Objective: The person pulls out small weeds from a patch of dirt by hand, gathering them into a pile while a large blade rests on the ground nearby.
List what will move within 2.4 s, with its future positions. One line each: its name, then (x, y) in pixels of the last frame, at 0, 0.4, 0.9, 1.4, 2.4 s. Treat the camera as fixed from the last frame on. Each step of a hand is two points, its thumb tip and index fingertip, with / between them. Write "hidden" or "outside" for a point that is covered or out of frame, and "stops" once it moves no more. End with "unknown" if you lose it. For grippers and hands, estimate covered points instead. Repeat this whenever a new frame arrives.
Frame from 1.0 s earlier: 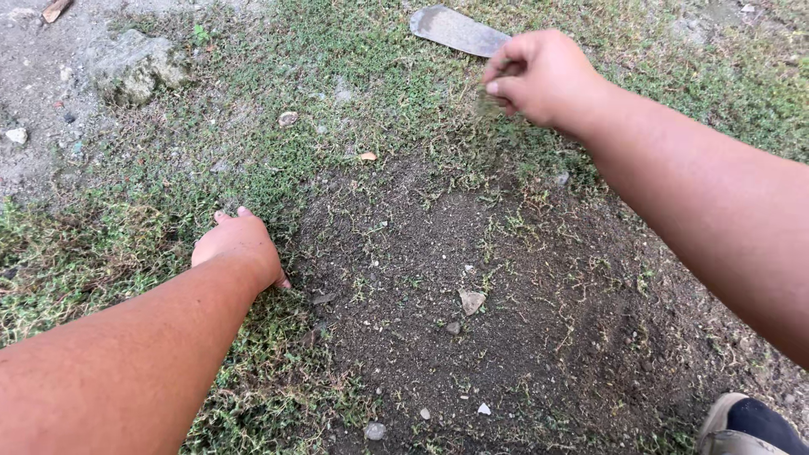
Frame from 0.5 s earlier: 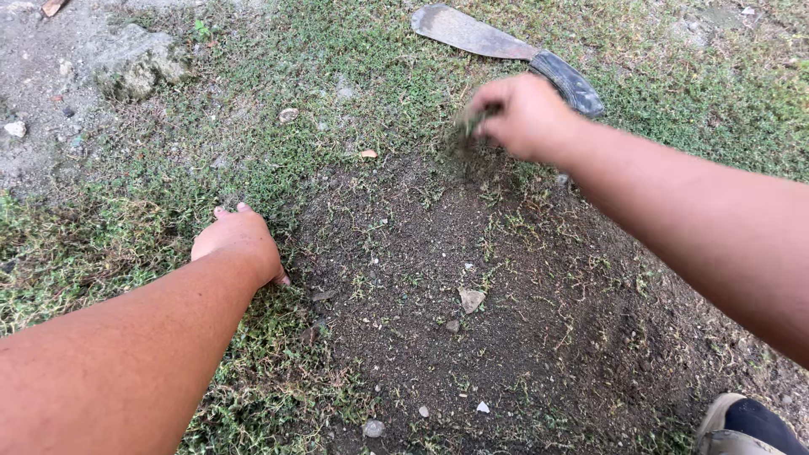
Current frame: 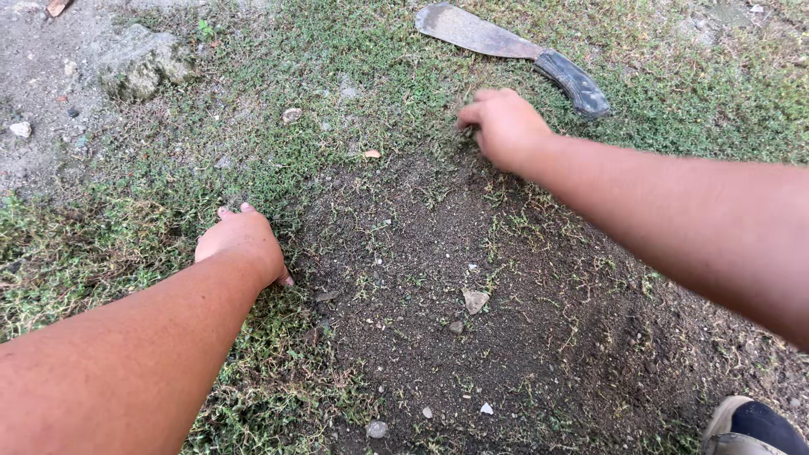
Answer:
small clump of weeds with soil: (471, 129) (469, 126) (469, 109) (431, 189) (426, 113)
left hand: (291, 283)/(240, 202) (291, 287)/(244, 203) (295, 287)/(248, 202) (297, 284)/(253, 200) (303, 284)/(259, 201)
right hand: (473, 146)/(459, 128) (470, 145)/(462, 132) (462, 98)/(461, 91) (443, 199)/(425, 183) (427, 126)/(418, 125)

